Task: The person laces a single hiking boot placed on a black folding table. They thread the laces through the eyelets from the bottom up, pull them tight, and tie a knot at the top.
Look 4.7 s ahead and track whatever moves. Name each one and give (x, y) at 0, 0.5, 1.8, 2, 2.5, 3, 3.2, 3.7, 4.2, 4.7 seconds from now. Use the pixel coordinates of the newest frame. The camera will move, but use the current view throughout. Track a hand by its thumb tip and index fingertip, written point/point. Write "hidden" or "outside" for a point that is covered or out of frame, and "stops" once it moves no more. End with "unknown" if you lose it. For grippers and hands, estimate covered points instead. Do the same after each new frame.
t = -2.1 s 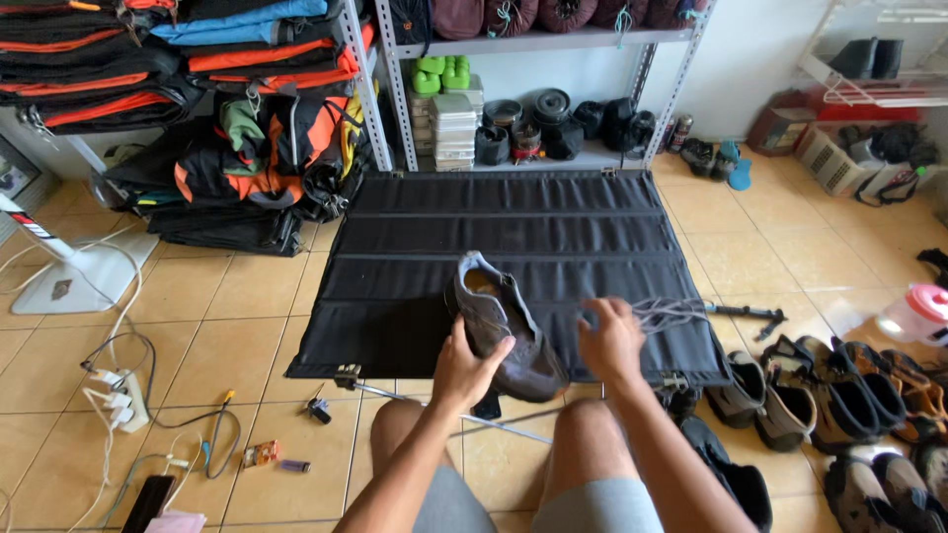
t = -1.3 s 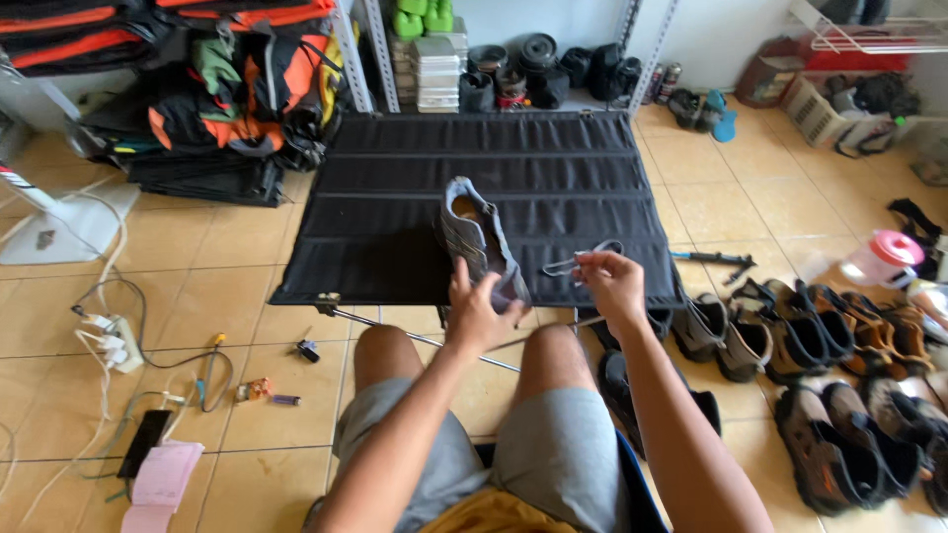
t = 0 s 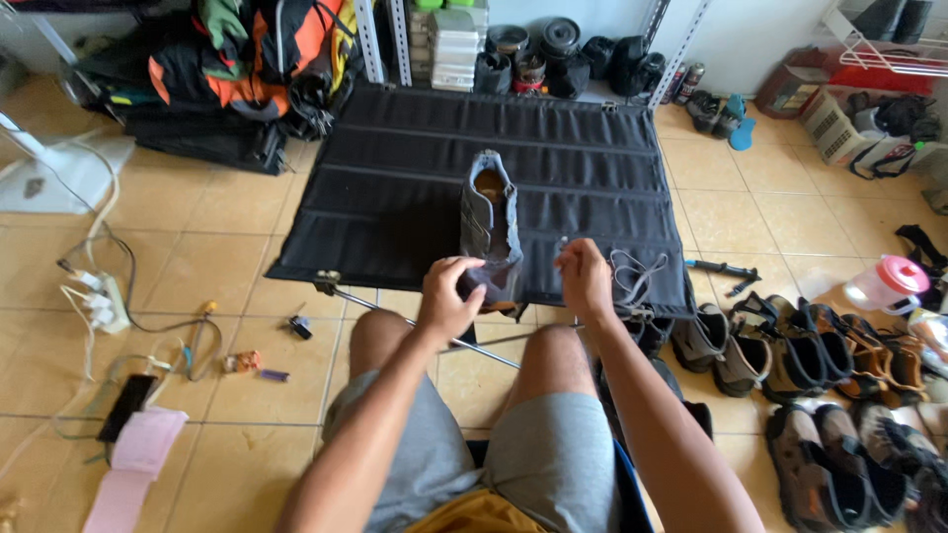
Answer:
left hand: (482, 289)/(483, 264) (508, 258)/(495, 245) (458, 210)/(453, 207) (459, 222)/(458, 214) (460, 275)/(469, 264) (471, 252)/(472, 249) (465, 241)/(471, 243) (473, 251)/(479, 248) (474, 254)/(479, 250) (473, 258)/(477, 258)
right hand: (568, 254)/(563, 257) (519, 273)/(515, 267) (526, 269)/(522, 265) (535, 274)/(528, 269) (528, 282)/(526, 275) (496, 260)/(492, 250) (493, 272)/(495, 252) (485, 259)/(486, 252) (483, 249)/(484, 245) (490, 248)/(486, 250)

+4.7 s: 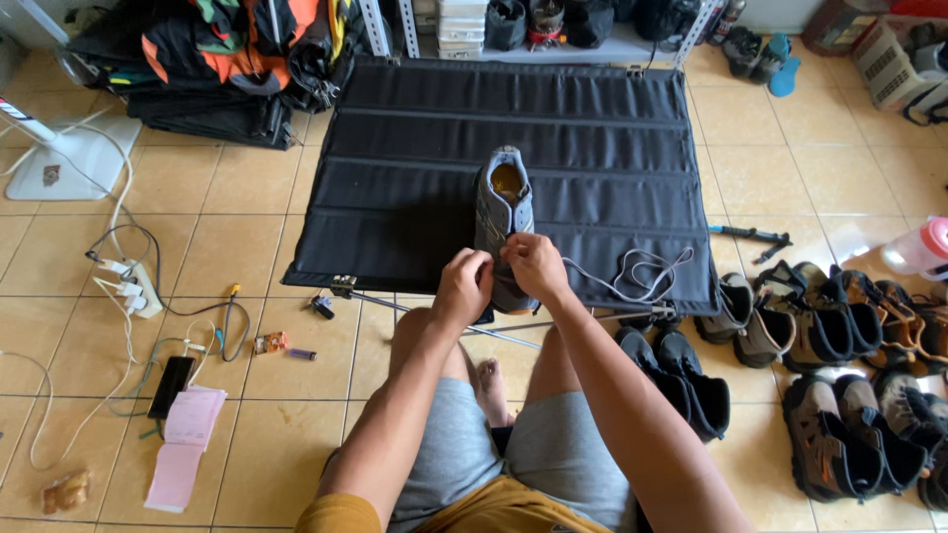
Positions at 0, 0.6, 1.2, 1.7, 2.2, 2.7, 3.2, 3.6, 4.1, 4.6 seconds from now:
gray shoelace: (640, 275) (640, 273) (639, 276) (645, 274) (648, 278) (641, 276) (588, 272) (630, 266) stops
left hand: (488, 265)/(492, 265) (490, 268)/(492, 266) (494, 263)/(495, 263) (494, 270)/(497, 264) (491, 266)/(497, 265) (505, 273)/(496, 268) (508, 257)/(497, 241) (529, 241)/(527, 233) (515, 228)/(517, 236) (503, 239)/(507, 239)
right hand: (506, 252)/(502, 253) (505, 251)/(503, 252) (507, 259)/(498, 251) (497, 261)/(500, 252) (504, 262)/(506, 253) (530, 249)/(528, 238) (590, 216)/(604, 196) (531, 243)/(538, 218) (543, 236)/(554, 208) (528, 250)/(531, 258)

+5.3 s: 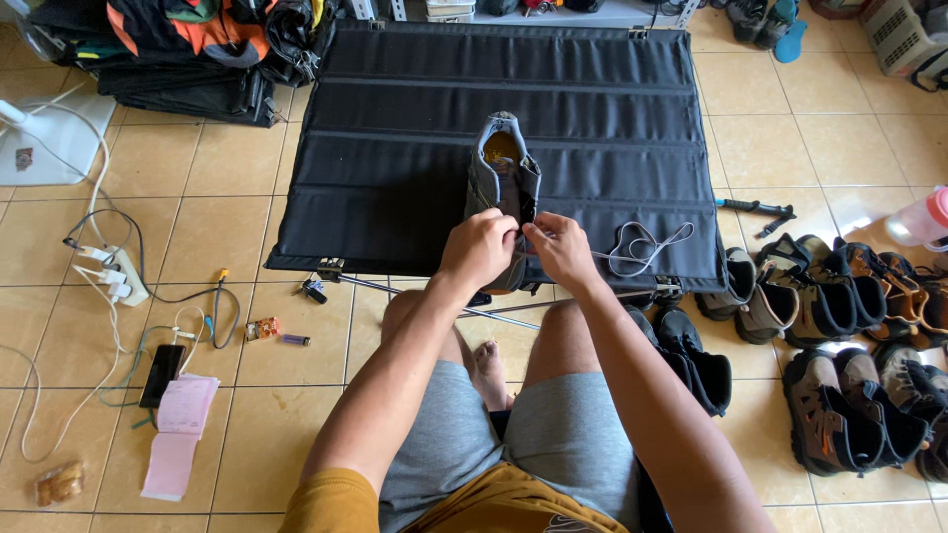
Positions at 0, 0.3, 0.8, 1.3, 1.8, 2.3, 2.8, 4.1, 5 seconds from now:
gray shoelace: (637, 249) (638, 250) (639, 251) (638, 252) (637, 251) (636, 251) (637, 251) (616, 237) (570, 222)
left hand: (509, 234)/(515, 238) (507, 230)/(516, 232) (522, 226)/(528, 227) (519, 230)/(524, 230) (520, 235)/(528, 235) (524, 235)/(530, 232) (522, 235)/(532, 227) (533, 260)/(516, 254) (502, 250)/(497, 235)
right hand: (528, 231)/(528, 240) (528, 226)/(530, 238) (542, 221)/(538, 228) (539, 220)/(534, 228) (535, 224)/(532, 226) (541, 236)/(532, 226) (540, 241)/(535, 229) (699, 162)/(715, 143) (584, 226)/(570, 220)

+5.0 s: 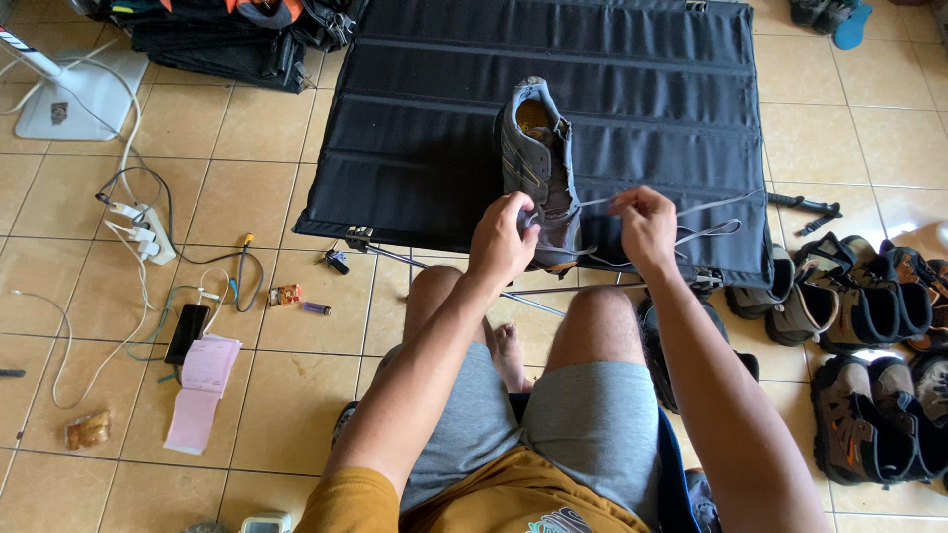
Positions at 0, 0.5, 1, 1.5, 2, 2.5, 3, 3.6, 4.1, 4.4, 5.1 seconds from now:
gray shoelace: (609, 203) (678, 232) (682, 229) (685, 226) (683, 228) (682, 229) (682, 228) (679, 226) (608, 239) (622, 241) (621, 178)
left hand: (535, 228)/(531, 212) (534, 220)/(530, 218) (536, 226)/(543, 211) (564, 215)/(568, 208) (562, 204)/(559, 206) (565, 204)/(563, 211) (557, 209)/(564, 200) (526, 231)/(540, 231) stops
right hand: (624, 208)/(609, 201) (580, 207)/(579, 206) (591, 212)/(588, 203) (584, 209)/(584, 212) (591, 200)/(579, 198) (581, 202)/(586, 207) (583, 206)/(581, 204) (597, 200)/(592, 202) (631, 184)/(628, 189) (686, 183)/(684, 185) (764, 126)/(774, 116)

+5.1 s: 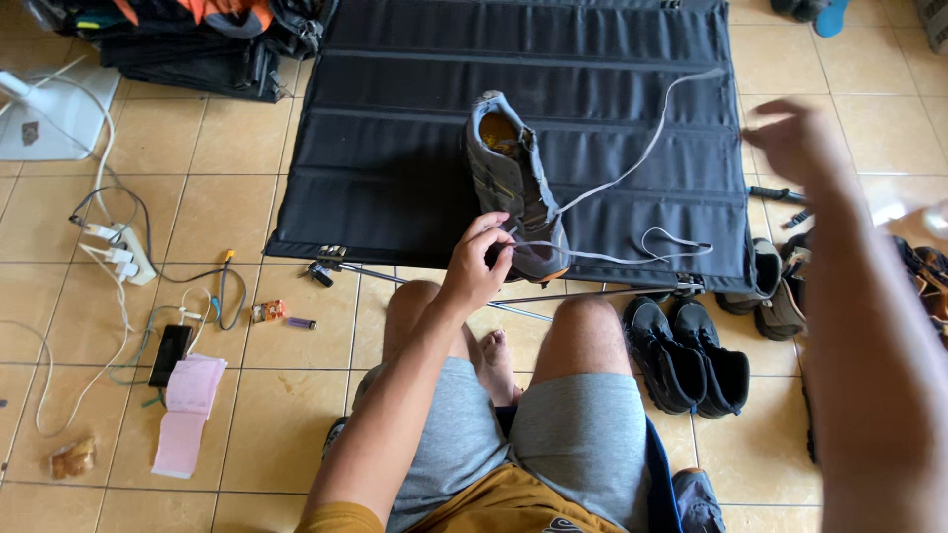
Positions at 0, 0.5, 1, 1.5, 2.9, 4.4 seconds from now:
gray shoelace: (595, 192) (596, 192) (578, 204) (598, 182) (564, 230) (525, 377)
left hand: (506, 247)/(511, 247) (509, 248)/(512, 248) (485, 265)/(495, 266) (480, 280)/(494, 276) (436, 323)/(442, 319) (433, 303)/(438, 318)
right hand: (740, 132)/(750, 120) (588, 187)/(587, 181) (585, 201)/(588, 187) (499, 254)/(543, 195) (526, 328)/(522, 298) (657, 350)/(638, 334)

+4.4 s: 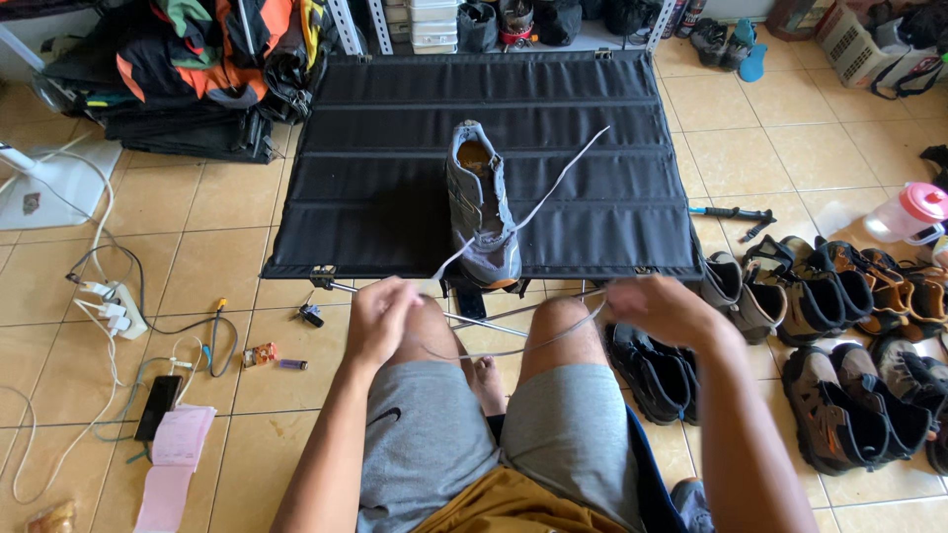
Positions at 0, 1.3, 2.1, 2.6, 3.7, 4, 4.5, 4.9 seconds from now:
gray hiking shoe: (483, 206) (490, 167) (493, 176) (490, 180) (491, 177) stops
gray shoelace: (504, 351) (531, 165) (579, 195) (621, 210) (582, 198) (626, 190) (631, 204) (629, 201)
left hand: (417, 287)/(422, 303) (471, 190)/(444, 170) (497, 222)/(477, 200) (493, 226)/(481, 196) (491, 225)/(481, 201) (492, 226)/(482, 199) (483, 218)/(497, 206) (475, 204)/(491, 197)
right hand: (618, 316)/(601, 307) (516, 185)/(516, 187) (636, 182)/(633, 187) (517, 212)/(527, 212) (590, 188)/(581, 188) (674, 168)/(669, 171) (523, 206)/(527, 204) (533, 198)/(540, 202)

